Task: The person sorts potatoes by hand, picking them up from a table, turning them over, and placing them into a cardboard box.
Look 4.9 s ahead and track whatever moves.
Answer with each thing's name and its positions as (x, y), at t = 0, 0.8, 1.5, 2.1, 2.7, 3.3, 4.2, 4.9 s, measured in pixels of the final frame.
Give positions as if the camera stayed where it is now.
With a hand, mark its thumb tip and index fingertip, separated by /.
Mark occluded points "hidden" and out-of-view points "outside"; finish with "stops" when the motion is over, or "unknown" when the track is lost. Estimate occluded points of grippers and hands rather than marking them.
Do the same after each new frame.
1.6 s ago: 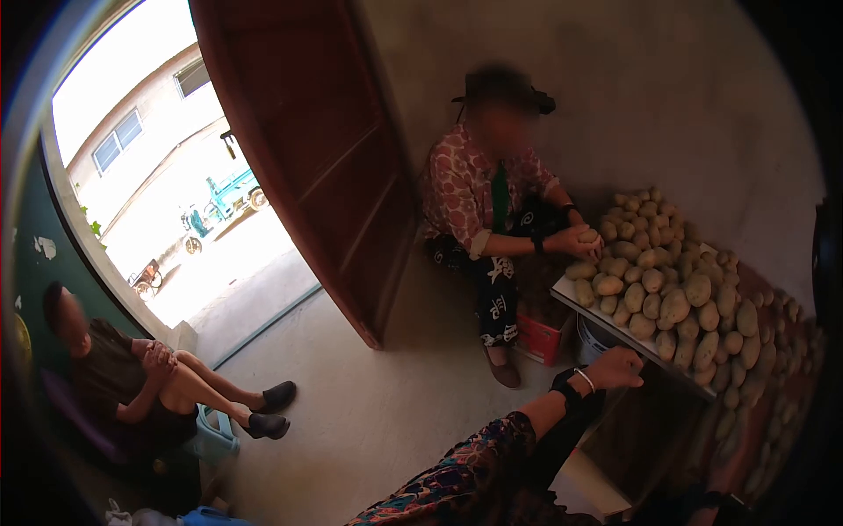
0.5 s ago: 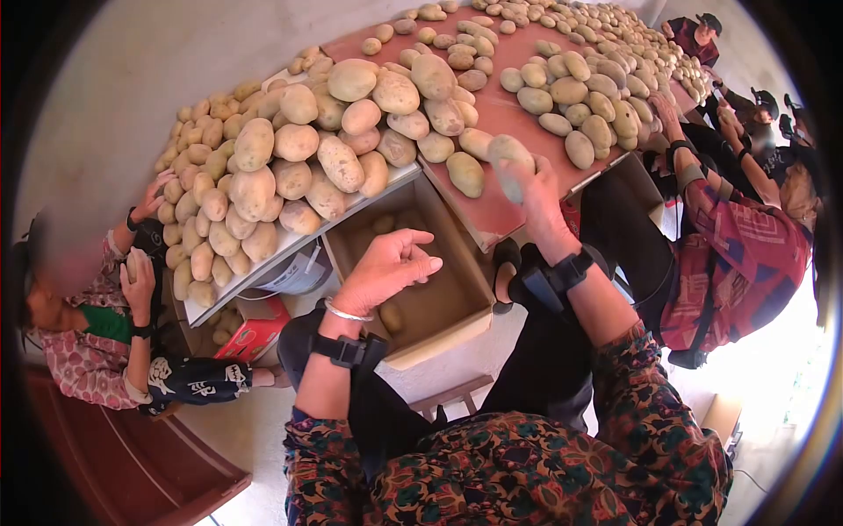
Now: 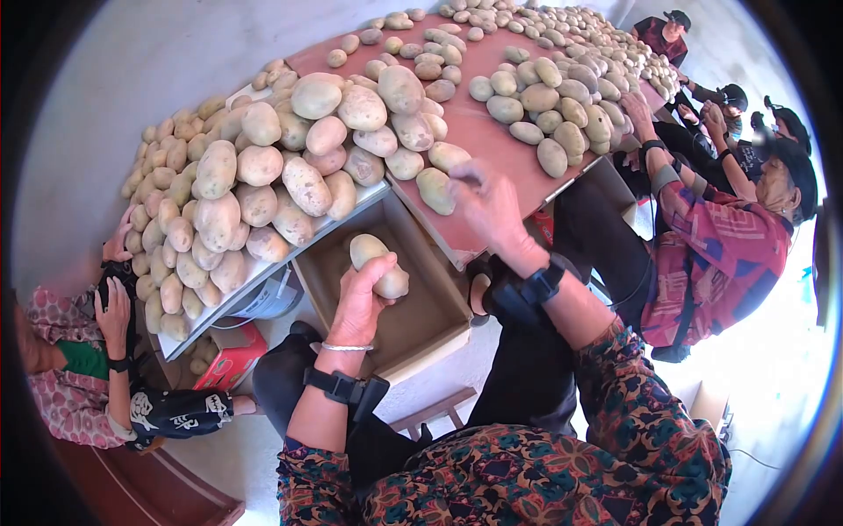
pale yellow oval potato: (450, 159) (474, 167) (415, 218) (415, 229) (454, 218) (481, 215) hidden hidden
greenish yellow potato: (436, 191) (436, 191) (436, 191) (436, 191) (436, 191) (422, 223) (401, 269) hidden
left hand: (384, 254)/(390, 258) (378, 256)/(375, 253) (376, 261)/(372, 256) (394, 308)/(388, 307) (384, 311)/(376, 300) (390, 316)/(383, 291) (307, 336)/(299, 324) (315, 332)/(306, 320)
right hand: (454, 185)/(456, 176) (468, 169)/(486, 154) (421, 240)/(414, 207) (427, 242)/(417, 213) (461, 242)/(456, 208) (479, 240)/(479, 205) (412, 315)/(389, 296) (445, 313)/(442, 303)

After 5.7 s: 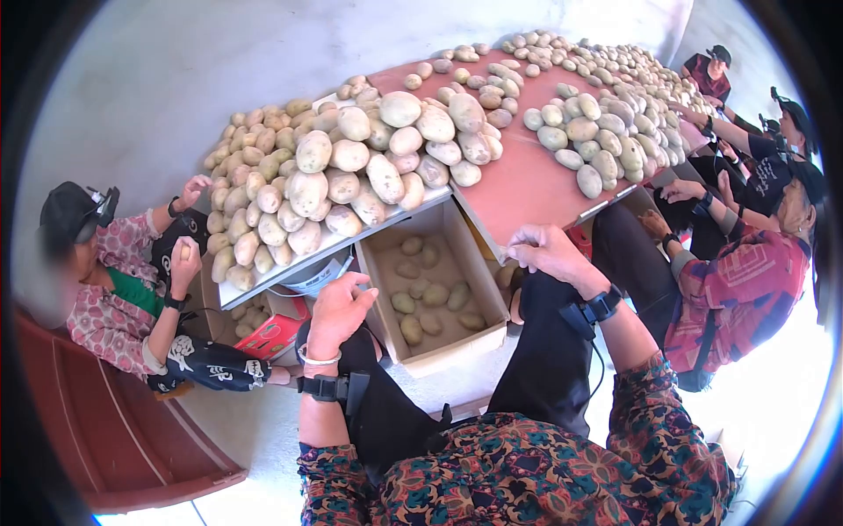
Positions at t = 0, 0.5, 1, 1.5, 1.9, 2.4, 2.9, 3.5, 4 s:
left hand: (373, 292)/(366, 283) (374, 291)/(364, 277) (379, 293)/(366, 274) (378, 294)/(362, 269) (378, 293)/(363, 268) (383, 296)/(369, 277) (375, 282)/(379, 282) (388, 278)/(378, 288) (384, 286)/(373, 283)
right hand: (512, 250)/(511, 253) (524, 236)/(520, 230) (533, 233)/(531, 216) (533, 233)/(531, 214) (533, 232)/(535, 210) (533, 234)/(537, 210) (536, 234)/(540, 209) (543, 232)/(547, 210) (545, 231)/(551, 206)

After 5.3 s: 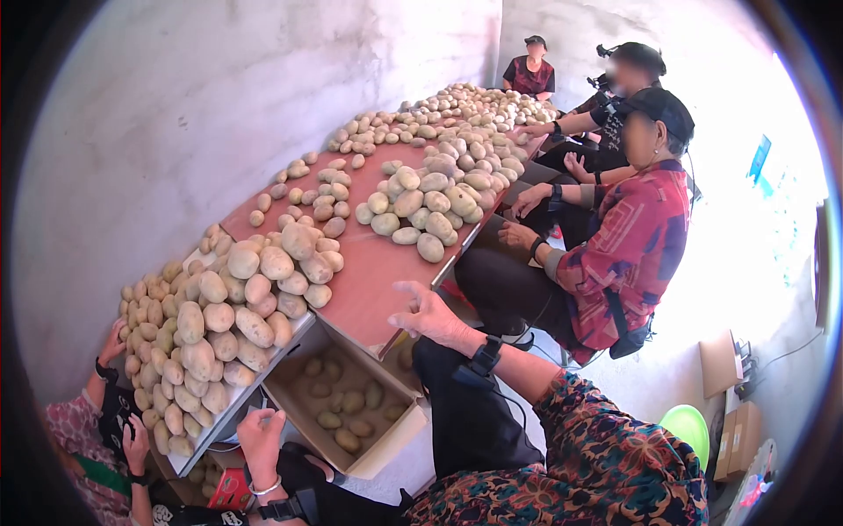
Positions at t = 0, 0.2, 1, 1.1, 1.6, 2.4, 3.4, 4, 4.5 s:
large plump tan potato: (198, 358) (198, 358) (198, 358) (198, 358) (198, 358) (188, 366) (231, 372) hidden hidden
long pale potato with dark speckles: (190, 322) (190, 322) (190, 322) (190, 322) (190, 322) (182, 312) (300, 304) (304, 325) (309, 354)
left hand: (280, 415)/(275, 417) (280, 415)/(274, 417) (282, 413)/(275, 417) (280, 411)/(274, 415) (284, 415)/(278, 417) (201, 366)/(166, 361) (194, 362)/(220, 362) (283, 363)/(288, 366) (303, 366)/(267, 330)
right hand: (392, 321)/(395, 288) (391, 321)/(396, 288) (391, 327)/(397, 285) (391, 327)/(397, 286) (393, 328)/(401, 284) (183, 346)/(177, 318) (291, 285)/(277, 301) (289, 293)/(285, 320) (283, 320)/(293, 346)

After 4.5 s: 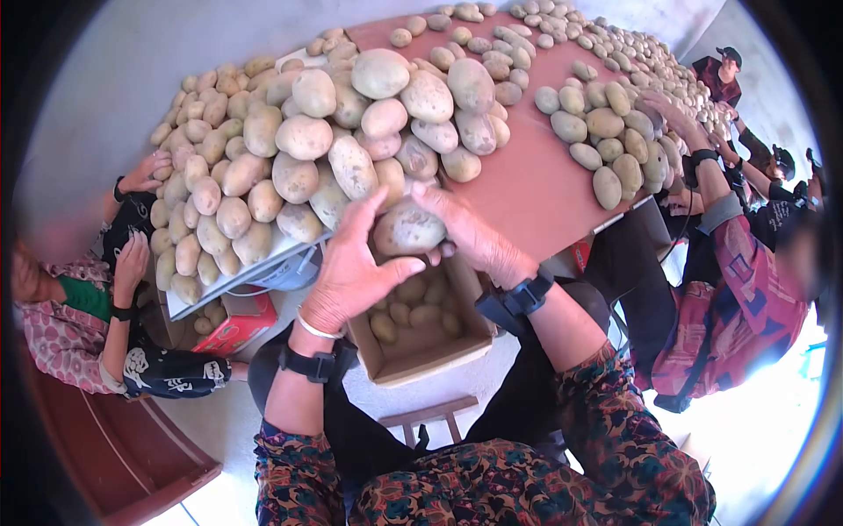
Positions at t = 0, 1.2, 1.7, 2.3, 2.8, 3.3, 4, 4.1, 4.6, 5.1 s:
long pale potato with dark speckles: (408, 230) (396, 308) (408, 341) stops
rounded peach-tan potato: (304, 137) (304, 137) (304, 137) (304, 137) (304, 137) (293, 144) (366, 284) (382, 309) hidden hidden
smooth pale oval potato: (314, 92) (314, 92) (314, 92) (314, 92) (295, 99) (311, 103) (444, 273) (465, 272) (410, 255) hidden
left hand: (414, 262)/(382, 186) (410, 319)/(395, 284) (389, 288)/(377, 263) (358, 261)/(343, 241) (346, 257)/(336, 241) (261, 188)/(306, 179) (374, 266)/(381, 271) (394, 304)/(375, 292) (359, 264)/(351, 268) (345, 268)/(339, 264)
right hand: (418, 186)/(407, 223) (400, 238)/(416, 250) (387, 228)/(393, 222) (307, 149)/(287, 114) (318, 159)/(301, 117) (317, 163)/(307, 120) (445, 294)/(435, 239) (461, 291)/(455, 240) (398, 241)/(406, 235) (440, 269)/(450, 249)

